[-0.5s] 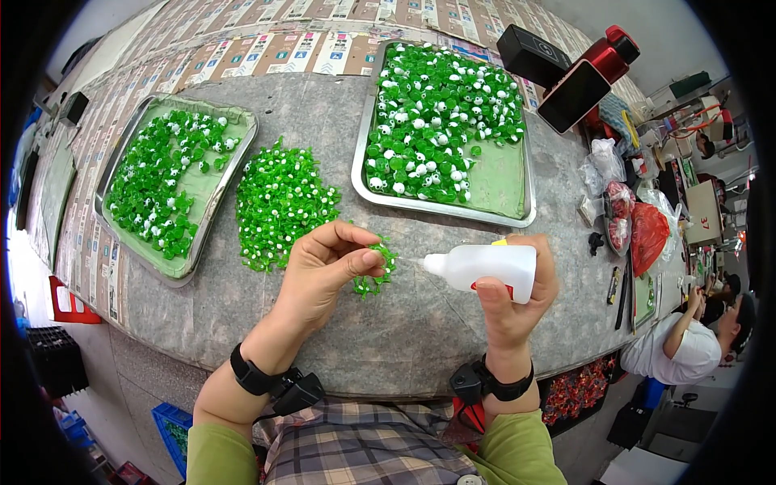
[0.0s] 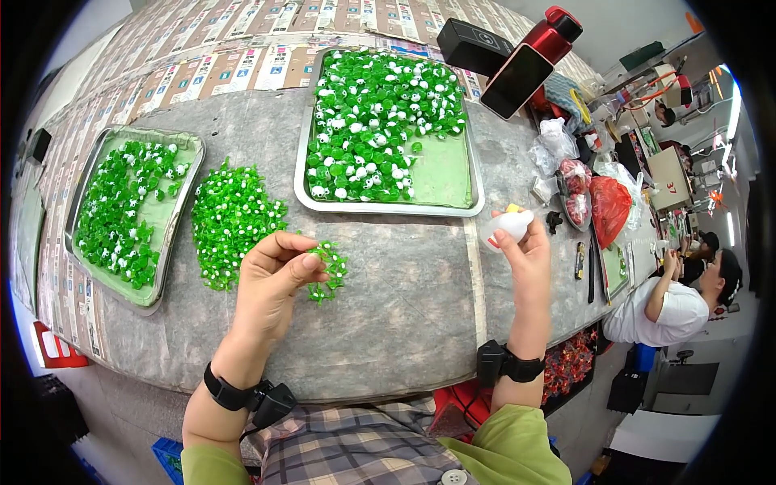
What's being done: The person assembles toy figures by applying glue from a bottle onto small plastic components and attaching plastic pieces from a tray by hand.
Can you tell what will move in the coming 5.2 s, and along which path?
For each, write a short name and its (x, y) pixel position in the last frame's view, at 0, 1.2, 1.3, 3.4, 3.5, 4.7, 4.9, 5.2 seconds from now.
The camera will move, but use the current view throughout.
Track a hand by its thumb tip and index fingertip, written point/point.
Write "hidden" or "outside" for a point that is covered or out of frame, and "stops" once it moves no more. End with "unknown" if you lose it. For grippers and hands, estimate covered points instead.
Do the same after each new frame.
white plastic glue bottle: (512, 227) (494, 241) stops
small green plastic component: (318, 252) (332, 261) (333, 262) (306, 250) (273, 238) hidden hidden hidden
white and green panda toy piece: hidden (360, 253) (356, 255) (313, 243) (279, 229) hidden hidden hidden
small green plastic component: hidden hidden hidden hidden hidden (348, 267) (342, 262) (330, 255)
left hand: (312, 256)/(310, 246) (318, 261)/(322, 252) (320, 261)/(323, 252) (290, 254)/(289, 244) (254, 242)/(259, 229) (342, 277)/(344, 260) (334, 273)/(339, 261) (320, 260)/(325, 250)
right hand: (503, 230)/(513, 210) (369, 259)/(368, 240) (367, 262)/(365, 244) (362, 263)/(358, 252) (364, 260)/(363, 252) (360, 275)/(367, 265) (392, 260)/(397, 251) (542, 235)/(555, 221)

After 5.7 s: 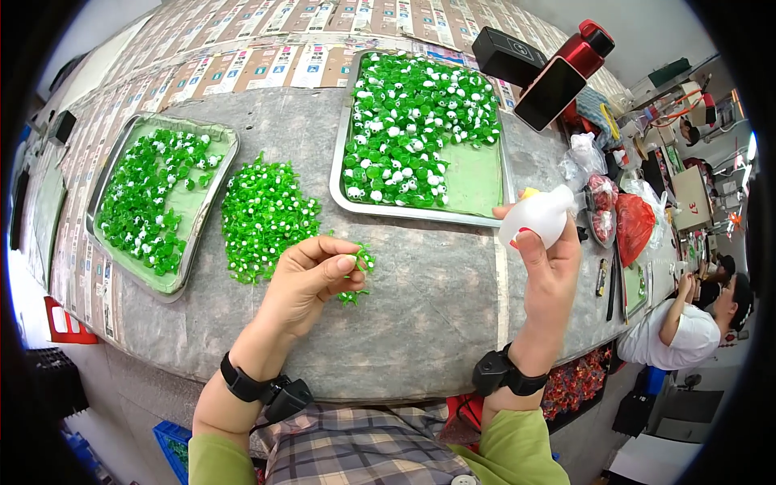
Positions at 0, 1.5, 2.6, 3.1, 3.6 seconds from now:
white plastic glue bottle: (536, 219) (467, 265) (536, 219) (537, 254) (537, 254)
right hand: (519, 234)/(528, 200) (447, 284)/(484, 251) (530, 229)/(542, 208) (551, 249)/(573, 233) (447, 161)/(455, 153)

